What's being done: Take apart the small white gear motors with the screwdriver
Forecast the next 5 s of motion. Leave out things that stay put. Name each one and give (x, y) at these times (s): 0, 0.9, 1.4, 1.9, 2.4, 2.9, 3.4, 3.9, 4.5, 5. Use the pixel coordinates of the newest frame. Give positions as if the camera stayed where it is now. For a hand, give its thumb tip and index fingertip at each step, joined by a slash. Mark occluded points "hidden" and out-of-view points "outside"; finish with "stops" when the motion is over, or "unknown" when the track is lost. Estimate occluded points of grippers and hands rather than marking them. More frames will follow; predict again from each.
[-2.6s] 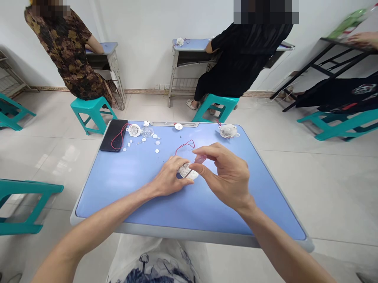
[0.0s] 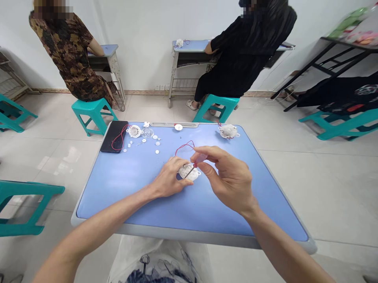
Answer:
screwdriver with clear and red handle: (196, 164) (197, 163) (230, 164) (223, 177) (223, 178) hidden hidden hidden (218, 176) (218, 176)
right hand: (200, 162)/(193, 151) (205, 158)/(197, 150) (221, 153)/(218, 140) (216, 165)/(212, 159) (211, 167)/(212, 157) (194, 178)/(190, 179) (188, 176)/(186, 180) (189, 172)/(187, 178) (185, 137)/(183, 139) (184, 137)/(181, 140)

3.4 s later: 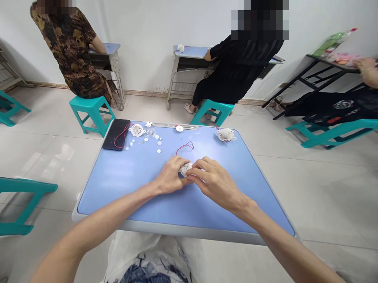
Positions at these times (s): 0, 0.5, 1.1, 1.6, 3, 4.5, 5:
screwdriver with clear and red handle: hidden hidden (218, 175) (218, 175) (221, 160) (196, 153) (194, 154)
right hand: (190, 173)/(188, 177) (192, 170)/(190, 175) (186, 137)/(184, 140) (185, 137)/(182, 140) (220, 154)/(221, 143) (198, 156)/(201, 142) (194, 152)/(196, 144)

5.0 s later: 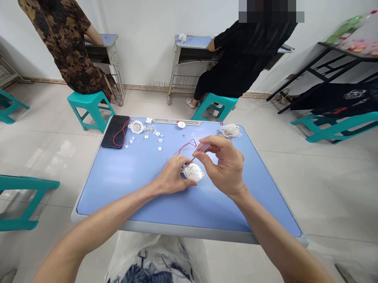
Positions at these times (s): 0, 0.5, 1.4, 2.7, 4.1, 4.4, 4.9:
right hand: (196, 152)/(200, 143) (196, 150)/(197, 149) (192, 152)/(193, 144) (195, 148)/(191, 140) (195, 151)/(194, 140) (200, 149)/(194, 138) (197, 150)/(196, 143)

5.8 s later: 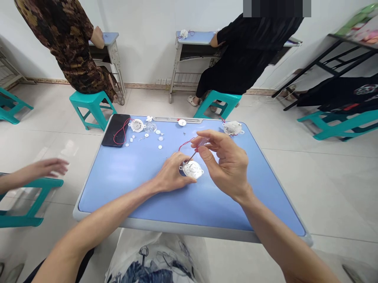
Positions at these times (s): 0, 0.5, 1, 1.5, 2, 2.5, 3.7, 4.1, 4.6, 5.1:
screwdriver with clear and red handle: (197, 149) (198, 149) (199, 148) (224, 147) (230, 168) (231, 174) hidden hidden (229, 174) (229, 174)
right hand: (201, 148)/(196, 134) (206, 145)/(198, 132) (209, 142)/(203, 131) (229, 137)/(230, 125) (223, 161)/(217, 155) (220, 161)/(216, 154) (189, 162)/(189, 166) (190, 161)/(187, 164) (190, 131)/(187, 134) (184, 133)/(182, 136)

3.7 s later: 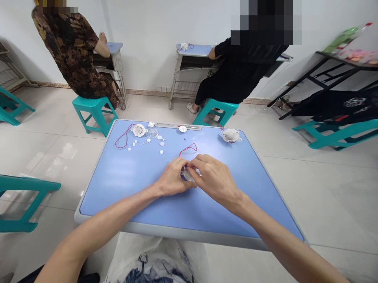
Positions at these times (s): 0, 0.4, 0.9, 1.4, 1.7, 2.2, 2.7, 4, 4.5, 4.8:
left hand: (196, 183)/(190, 173) (196, 184)/(192, 171) (196, 187)/(194, 170) (197, 187)/(195, 170) (197, 187)/(195, 170) (197, 188)/(195, 170) (197, 188)/(194, 170) (196, 184)/(194, 167) stops
right hand: (191, 167)/(190, 171) (192, 166)/(189, 168) (191, 137)/(189, 139) (185, 139)/(184, 142) (186, 139)/(184, 142) (187, 140)/(183, 140) (185, 139)/(180, 142) (197, 173)/(195, 156) (186, 179)/(185, 162) (188, 177)/(185, 161)

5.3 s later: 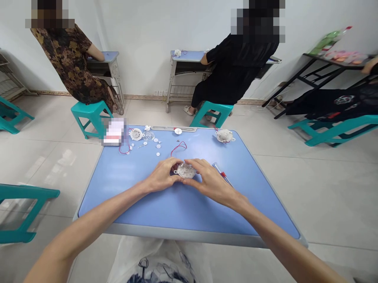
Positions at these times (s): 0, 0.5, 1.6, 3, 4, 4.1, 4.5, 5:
left hand: (184, 180)/(185, 166) (187, 180)/(185, 168) (186, 180)/(184, 171) (184, 180)/(183, 172) (184, 175)/(188, 166) (183, 174)/(186, 161) (188, 171)/(190, 170) (188, 171)/(191, 168)
right hand: (183, 179)/(181, 164) (184, 178)/(182, 169) (188, 179)/(184, 173) (188, 183)/(184, 168) (191, 177)/(183, 166) (192, 177)/(185, 165) (191, 176)/(183, 165) (187, 176)/(180, 163)

